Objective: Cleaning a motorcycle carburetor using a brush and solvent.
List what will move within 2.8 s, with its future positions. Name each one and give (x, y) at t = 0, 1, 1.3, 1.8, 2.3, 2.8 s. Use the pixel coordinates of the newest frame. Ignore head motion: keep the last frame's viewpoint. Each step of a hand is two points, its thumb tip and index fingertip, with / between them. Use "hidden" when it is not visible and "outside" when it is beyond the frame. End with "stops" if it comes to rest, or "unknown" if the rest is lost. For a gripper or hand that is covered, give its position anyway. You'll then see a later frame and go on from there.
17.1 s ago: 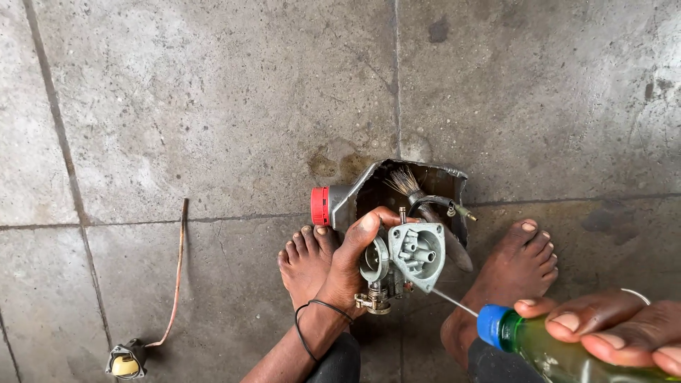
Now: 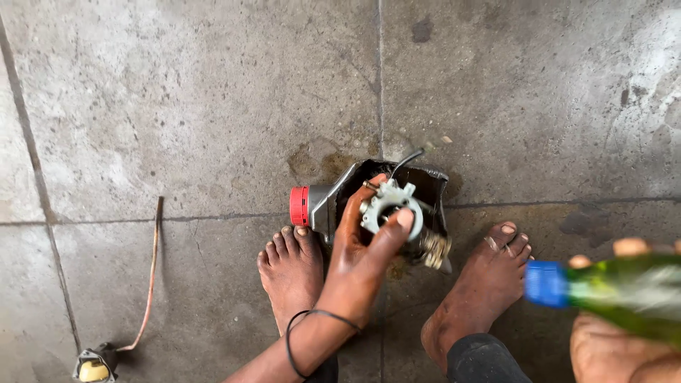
silver metal carburetor: (396, 216) (402, 257) (384, 224) (351, 219) (350, 243) (307, 282)
green plastic bottle with blue cap: hidden (562, 290) (554, 259) (538, 232) stops
left hand: (392, 216)/(382, 187) (426, 271)/(360, 198) (382, 209)/(371, 188) (319, 190)/(352, 197) (310, 208)/(345, 202) (339, 248)/(350, 195)

